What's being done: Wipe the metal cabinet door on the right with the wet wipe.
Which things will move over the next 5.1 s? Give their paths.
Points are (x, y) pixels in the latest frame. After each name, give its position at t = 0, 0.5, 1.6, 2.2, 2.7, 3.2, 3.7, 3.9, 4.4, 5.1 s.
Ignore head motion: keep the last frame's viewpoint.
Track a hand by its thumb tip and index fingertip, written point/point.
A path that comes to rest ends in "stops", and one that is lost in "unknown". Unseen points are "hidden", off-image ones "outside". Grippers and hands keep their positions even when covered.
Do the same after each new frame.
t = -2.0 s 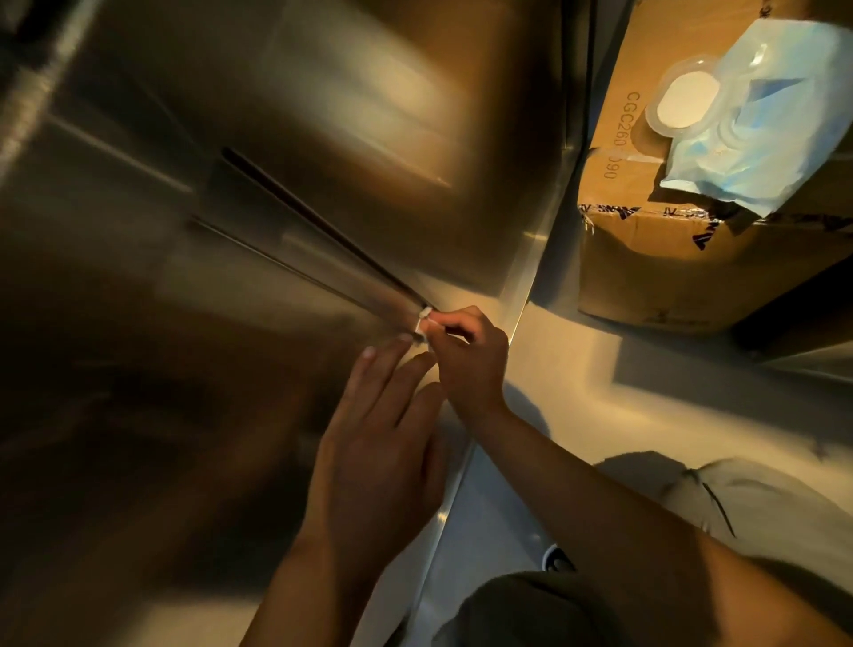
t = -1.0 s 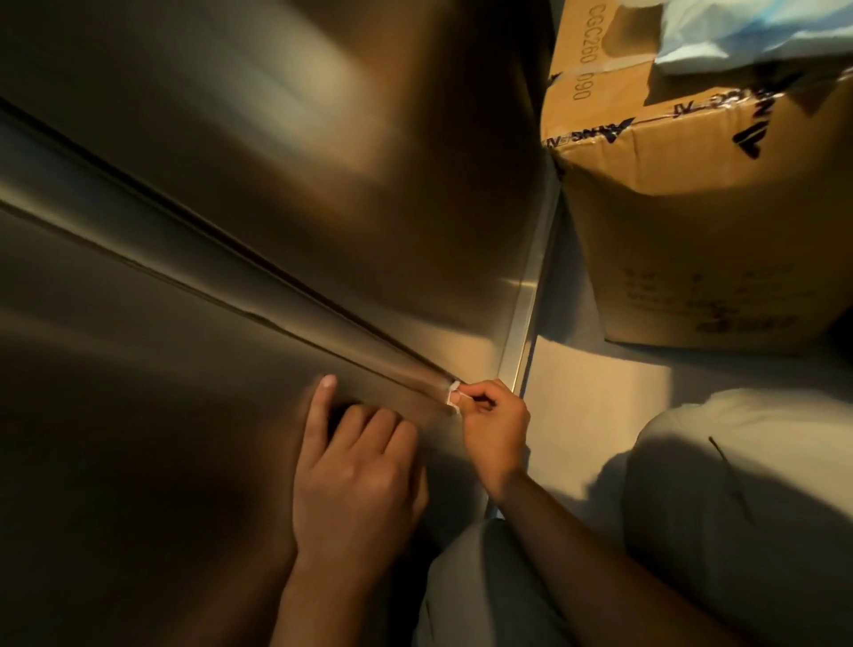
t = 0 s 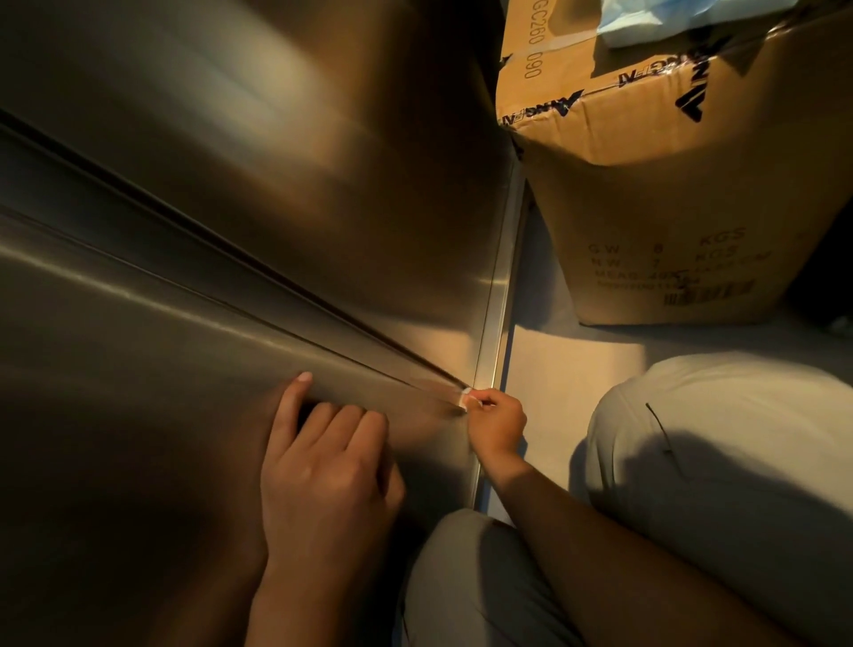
crumpled white wet wipe: (467, 399) (434, 383) (363, 365) (472, 414) (409, 378) (268, 317) (429, 393) (466, 413) (370, 370) (337, 293)
left hand: (372, 434)/(377, 445) (366, 434)/(373, 448) (331, 427)/(328, 405) (330, 418)/(326, 418) (335, 423)/(328, 422) (318, 422)/(288, 402) (329, 429)/(320, 420) (333, 431)/(327, 428) (332, 427)/(324, 428) (349, 445)/(341, 444)
right hand: (470, 401)/(464, 399) (439, 383)/(434, 379) (368, 362)/(371, 364) (479, 414)/(471, 404) (421, 395)/(405, 385) (295, 335)/(280, 311) (436, 393)/(425, 385) (465, 414)/(458, 401) (381, 376)/(366, 362) (351, 294)/(350, 284)

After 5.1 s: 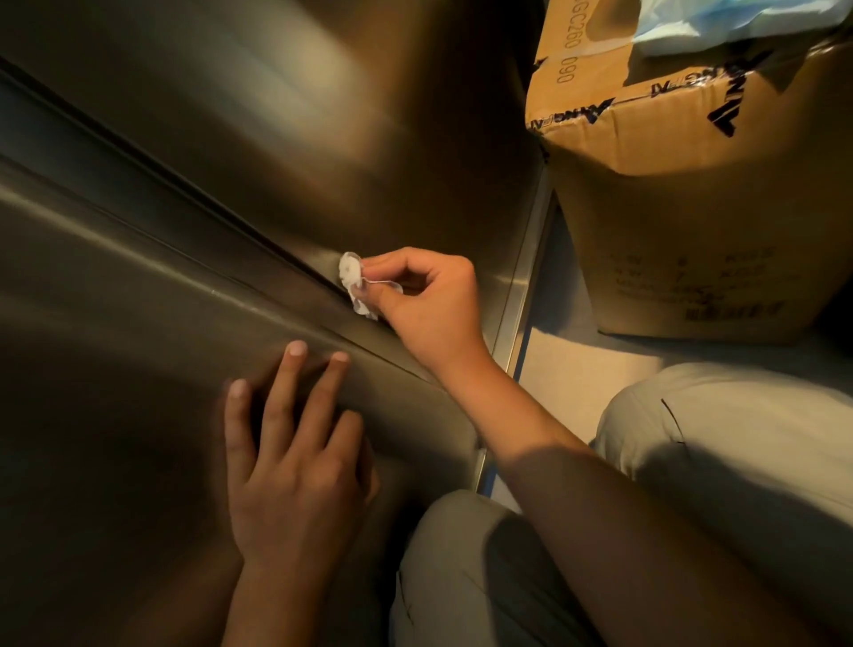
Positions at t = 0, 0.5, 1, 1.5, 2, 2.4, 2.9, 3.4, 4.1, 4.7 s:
crumpled white wet wipe: (356, 284) (367, 319) (465, 379) (475, 385) (466, 383) (381, 325) (360, 311) (469, 383) (421, 347) (276, 279)
left hand: (355, 430)/(348, 427) (353, 426)/(349, 427) (353, 423)/(350, 428) (350, 420)/(346, 426) (348, 417)/(345, 424) (350, 418)/(348, 425) (350, 419)/(346, 423) (350, 417)/(347, 426) (352, 418)/(347, 419) (347, 414)/(343, 396)
right hand: (368, 286)/(369, 277) (385, 318)/(385, 322) (472, 389)/(472, 389) (481, 393)/(475, 381) (471, 387)/(461, 382) (381, 332)/(386, 325) (365, 312)/(370, 311) (473, 385)/(464, 378) (420, 355)/(412, 342) (308, 300)/(302, 272)

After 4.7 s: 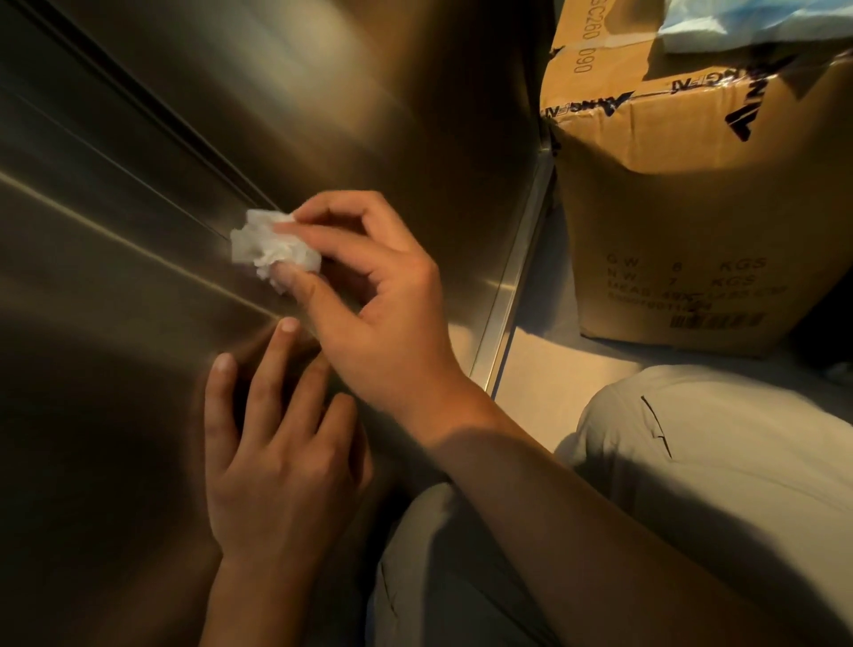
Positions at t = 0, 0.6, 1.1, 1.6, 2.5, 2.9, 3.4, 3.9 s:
crumpled white wet wipe: (272, 245) (372, 324) (466, 393) (452, 379) (390, 346) (451, 389) (430, 372) (337, 281)
left hand: (339, 399)/(335, 381) (345, 404)/(340, 405) (344, 401)/(338, 406) (342, 401)/(340, 405) (348, 399)/(345, 402) (347, 399)/(345, 399) (346, 401)/(345, 397) (346, 401)/(339, 394)
right hand: (306, 272)/(301, 240) (400, 339)/(379, 324) (469, 400)/(466, 393) (455, 382)/(448, 378) (395, 350)/(395, 359) (460, 398)/(447, 396) (444, 379)/(430, 387) (350, 303)/(350, 275)

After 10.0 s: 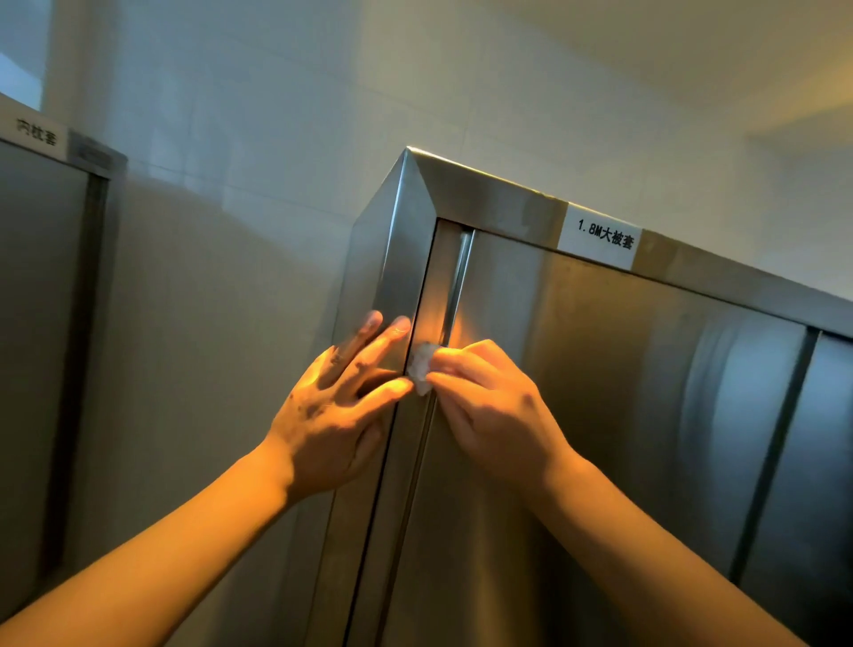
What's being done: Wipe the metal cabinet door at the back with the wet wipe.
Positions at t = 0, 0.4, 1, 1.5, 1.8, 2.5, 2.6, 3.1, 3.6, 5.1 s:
crumpled white wet wipe: (422, 367) (432, 233) (392, 426) (453, 260) (424, 284) (392, 461) (424, 400) (421, 358) (387, 534) (360, 599)
left hand: (384, 400)/(410, 381) (377, 407)/(406, 379) (377, 413)/(387, 372) (364, 428)/(388, 374) (364, 427)/(387, 375) (379, 435)/(398, 408) (372, 435)/(400, 407) (366, 439)/(396, 406) (354, 505)/(381, 461) (348, 551)/(366, 503)
right hand: (444, 376)/(436, 372) (447, 247)/(445, 245) (399, 440)/(395, 446) (486, 274)/(480, 284) (449, 303)/(435, 306) (413, 463)/(414, 473) (450, 401)/(450, 415) (449, 364)/(435, 364) (408, 557)/(395, 557) (367, 613)/(371, 629)

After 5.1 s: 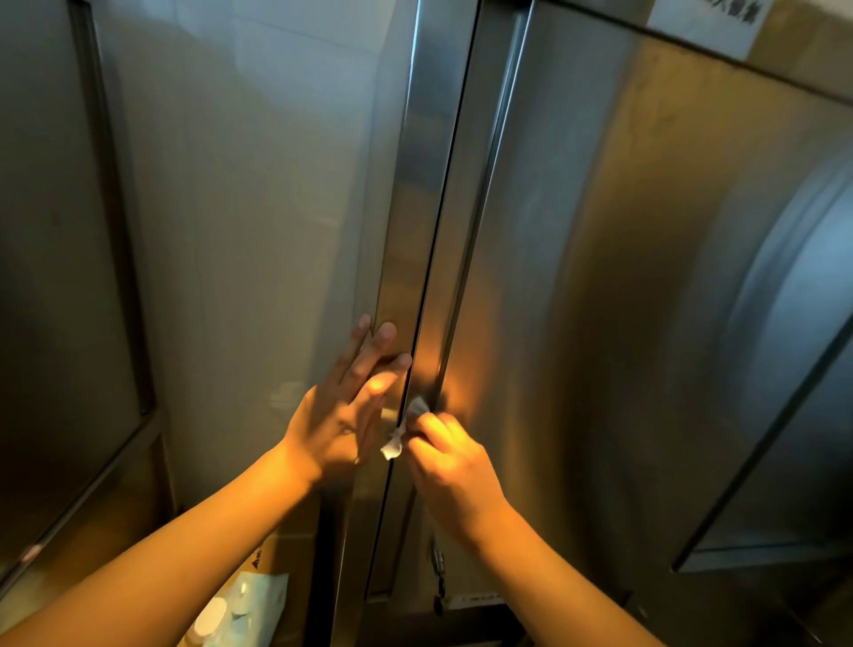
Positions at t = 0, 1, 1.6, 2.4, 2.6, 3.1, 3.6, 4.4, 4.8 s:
crumpled white wet wipe: (404, 430) (415, 344) (393, 472) (446, 231) (438, 273) (403, 465) (468, 227) (410, 457) (391, 527)
left hand: (390, 385)/(405, 345) (411, 395)/(417, 353) (396, 410)/(400, 405) (391, 425)/(397, 406) (392, 419)/(396, 407) (393, 417)/(392, 406) (400, 426)/(394, 416) (396, 443)/(390, 372) (387, 449)/(393, 378)
right hand: (410, 441)/(414, 452) (425, 353)/(422, 356) (394, 482)/(391, 493) (466, 220)/(461, 219) (451, 279)/(451, 298) (401, 488)/(401, 490) (475, 236)/(482, 247) (413, 487)/(411, 490) (394, 570)/(387, 559)

